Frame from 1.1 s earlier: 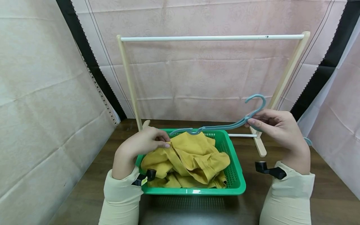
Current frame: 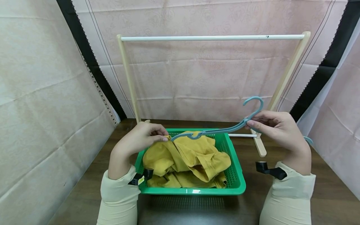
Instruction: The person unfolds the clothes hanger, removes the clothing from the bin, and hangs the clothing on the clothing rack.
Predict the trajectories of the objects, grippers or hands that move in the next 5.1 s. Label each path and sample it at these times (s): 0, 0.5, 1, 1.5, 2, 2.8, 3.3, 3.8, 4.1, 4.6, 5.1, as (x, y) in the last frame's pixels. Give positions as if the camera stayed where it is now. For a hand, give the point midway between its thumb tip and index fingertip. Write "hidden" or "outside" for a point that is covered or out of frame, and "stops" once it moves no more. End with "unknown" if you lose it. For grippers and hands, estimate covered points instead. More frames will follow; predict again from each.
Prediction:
blue plastic clothes hanger: (246, 121) (244, 119) (234, 119) (226, 119) (218, 121) (211, 122) (208, 124) (215, 120) (213, 120) (211, 118) (207, 117)
left hand: (166, 138) (167, 138) (168, 136) (171, 133) (173, 133) (176, 134) (182, 135) (183, 133) (181, 131) (178, 130) (177, 128)
right hand: (249, 124) (247, 123) (238, 123) (229, 122) (221, 123) (213, 126) (211, 126) (217, 122) (215, 123) (218, 127) (213, 126)

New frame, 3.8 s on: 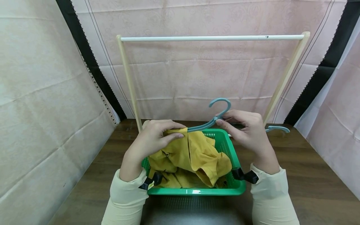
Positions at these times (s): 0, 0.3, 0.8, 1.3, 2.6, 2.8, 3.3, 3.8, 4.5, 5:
blue plastic clothes hanger: (215, 120) (213, 121) (211, 118) (207, 117) (193, 124) (191, 125) (195, 122) (200, 119) (189, 121) (178, 115)
yellow printed T-shirt: (190, 158) (189, 158) (187, 157) (185, 157) (183, 156) (182, 156) (183, 154) (181, 156) (181, 154) (178, 153)
left hand: (183, 133) (181, 131) (178, 131) (177, 129) (187, 130) (187, 129) (187, 126) (180, 131) (187, 125) (178, 120)
right hand: (217, 122) (215, 123) (218, 127) (213, 126) (198, 132) (196, 133) (198, 129) (204, 127) (195, 128) (186, 140)

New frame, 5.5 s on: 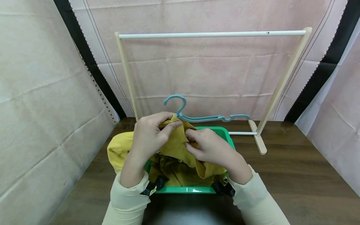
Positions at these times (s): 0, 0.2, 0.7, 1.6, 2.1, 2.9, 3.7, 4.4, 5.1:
blue plastic clothes hanger: (179, 116) (174, 113) (153, 107) (143, 108) (153, 113) (173, 117) stops
left hand: (179, 122) (175, 120) (156, 114) (146, 115) (154, 118) (173, 124) stops
right hand: (186, 145) (187, 145) (202, 157) (232, 129) (231, 122) (206, 125) (217, 126) (207, 126) (216, 129)

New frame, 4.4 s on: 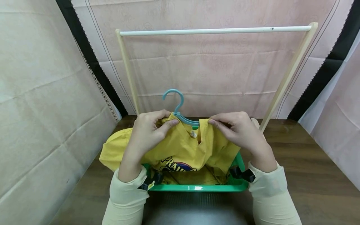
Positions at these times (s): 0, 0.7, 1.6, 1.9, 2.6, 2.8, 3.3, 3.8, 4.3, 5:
blue plastic clothes hanger: (177, 114) (175, 115) (184, 118) (190, 119) (187, 119) (183, 117) (192, 111) (192, 116) (190, 115) (198, 107)
yellow printed T-shirt: (180, 153) (181, 154) (183, 155) (186, 155) (186, 153) (185, 152) (189, 150) (188, 152) (187, 151) (191, 147)
left hand: (175, 122) (174, 121) (183, 124) (189, 126) (187, 128) (184, 126) (163, 126) (172, 129) (170, 129) (171, 120)
right hand: (209, 124) (218, 128) (203, 129) (195, 127) (203, 126) (216, 130) (225, 127) (220, 130) (222, 130) (229, 122)

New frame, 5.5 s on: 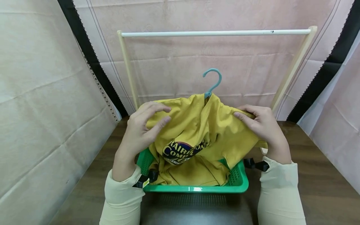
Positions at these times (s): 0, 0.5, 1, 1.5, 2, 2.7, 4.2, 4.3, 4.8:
blue plastic clothes hanger: (208, 95) (221, 78) (235, 55) (236, 48) (236, 54) stops
yellow printed T-shirt: (196, 139) (201, 128) (208, 116) (208, 113) (208, 116) (211, 118) stops
left hand: (169, 116) (175, 123) (173, 124) (172, 124) (172, 123) (177, 121) (182, 132) (182, 133) (180, 128)
right hand: (234, 114) (245, 97) (260, 75) (262, 66) (261, 71) (250, 72) (218, 129) (217, 130) (220, 128)

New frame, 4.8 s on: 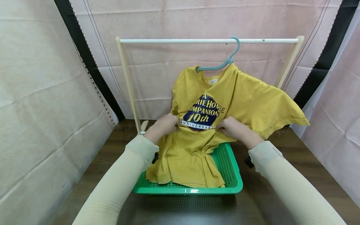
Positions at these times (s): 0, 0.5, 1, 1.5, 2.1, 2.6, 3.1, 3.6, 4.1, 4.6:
yellow printed T-shirt: (207, 121) (210, 109) (213, 116) (213, 117) (213, 117) (213, 112) stops
left hand: (177, 131) (181, 111) (179, 124) (181, 131) (175, 132) (178, 123) (182, 127) (180, 136) (179, 127) (181, 129)
right hand: (215, 130) (226, 111) (215, 123) (210, 132) (213, 133) (216, 124) (214, 125) (212, 134) (216, 123) (218, 123)

